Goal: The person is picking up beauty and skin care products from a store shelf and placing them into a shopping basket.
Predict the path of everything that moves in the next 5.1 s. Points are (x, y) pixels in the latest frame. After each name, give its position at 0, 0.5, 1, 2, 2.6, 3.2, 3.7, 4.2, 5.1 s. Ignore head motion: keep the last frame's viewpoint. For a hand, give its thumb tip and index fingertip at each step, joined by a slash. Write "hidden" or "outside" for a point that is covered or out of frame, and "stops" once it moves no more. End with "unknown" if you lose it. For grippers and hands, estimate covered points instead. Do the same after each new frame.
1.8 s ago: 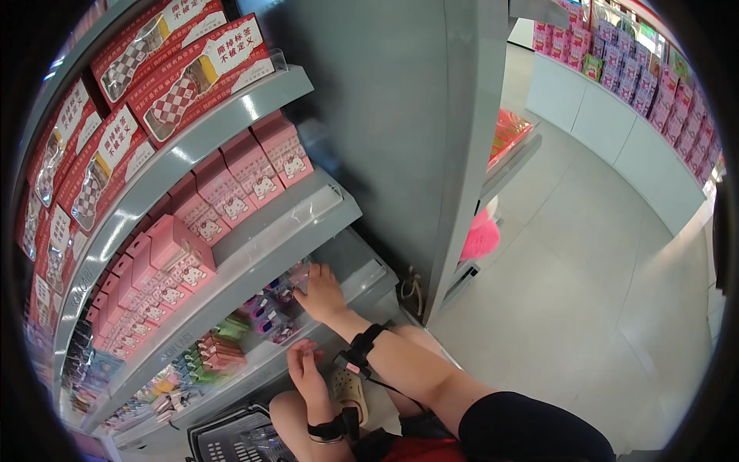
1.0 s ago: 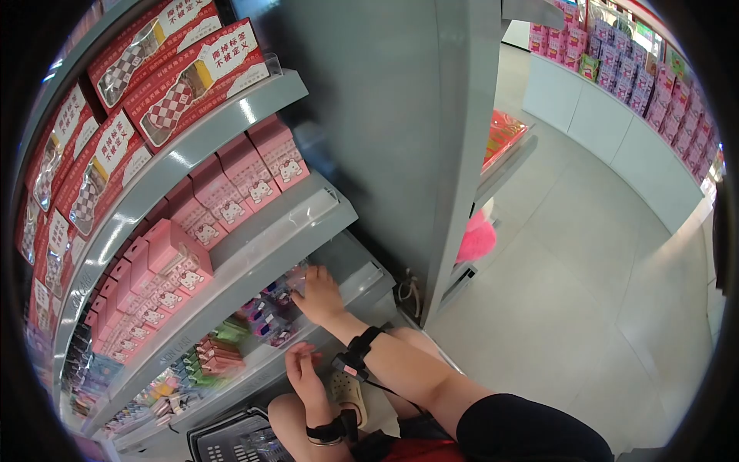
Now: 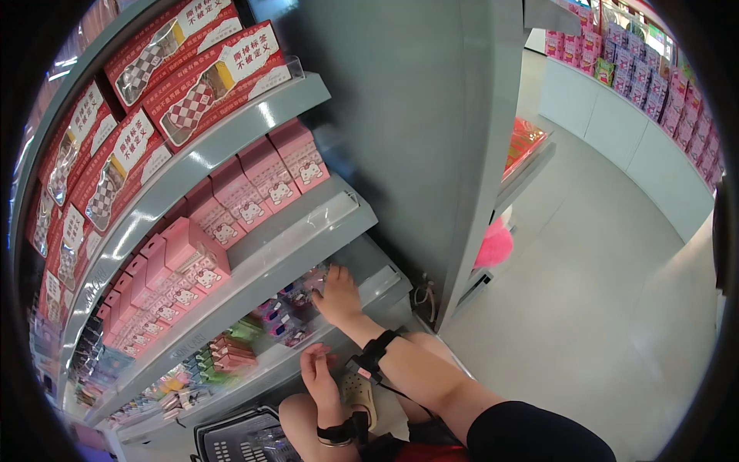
left hand: (319, 347)/(321, 341) (319, 348)/(322, 341) (320, 347)/(323, 341) (316, 347)/(317, 341) (309, 353)/(310, 344) (304, 357)/(300, 348) (307, 355)/(304, 347) stops
right hand: (316, 287)/(333, 262) (315, 286)/(332, 264) (309, 296)/(329, 264) (312, 299)/(327, 265) (306, 293)/(325, 264) (307, 291)/(326, 269) (306, 290)/(325, 261) (317, 307)/(335, 263) (314, 307)/(330, 275)

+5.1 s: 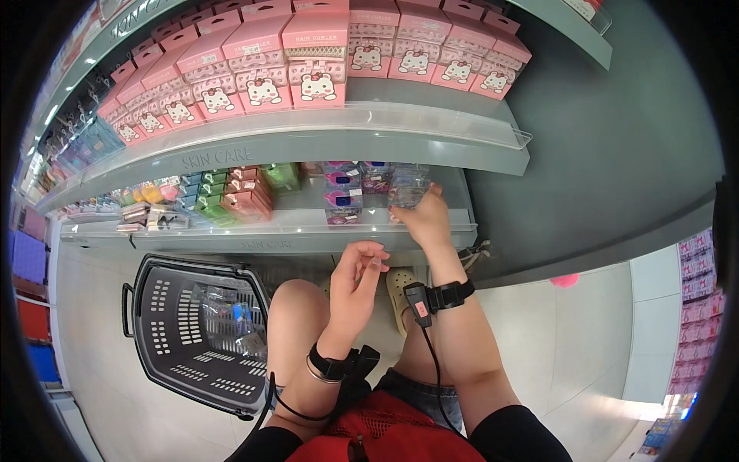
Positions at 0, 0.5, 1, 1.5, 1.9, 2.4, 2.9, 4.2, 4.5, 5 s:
small clear plastic box: (409, 192) (409, 184) (415, 180) (417, 182) (432, 181) (450, 186) stops
left hand: (377, 258)/(381, 245) (379, 259)/(383, 248) (379, 259)/(383, 248) (385, 254)/(390, 247) (390, 257)/(394, 245) (378, 244)/(375, 230) (374, 243)/(373, 232) (372, 242)/(371, 236) (372, 242)/(373, 238) (375, 244)/(374, 241)
right hand: (392, 205)/(426, 185) (394, 185)/(431, 175) (397, 185)/(435, 175) (394, 187)/(436, 168) (402, 196)/(438, 175) (395, 215)/(399, 213) (394, 233)/(393, 234) (396, 241)/(393, 240) stops

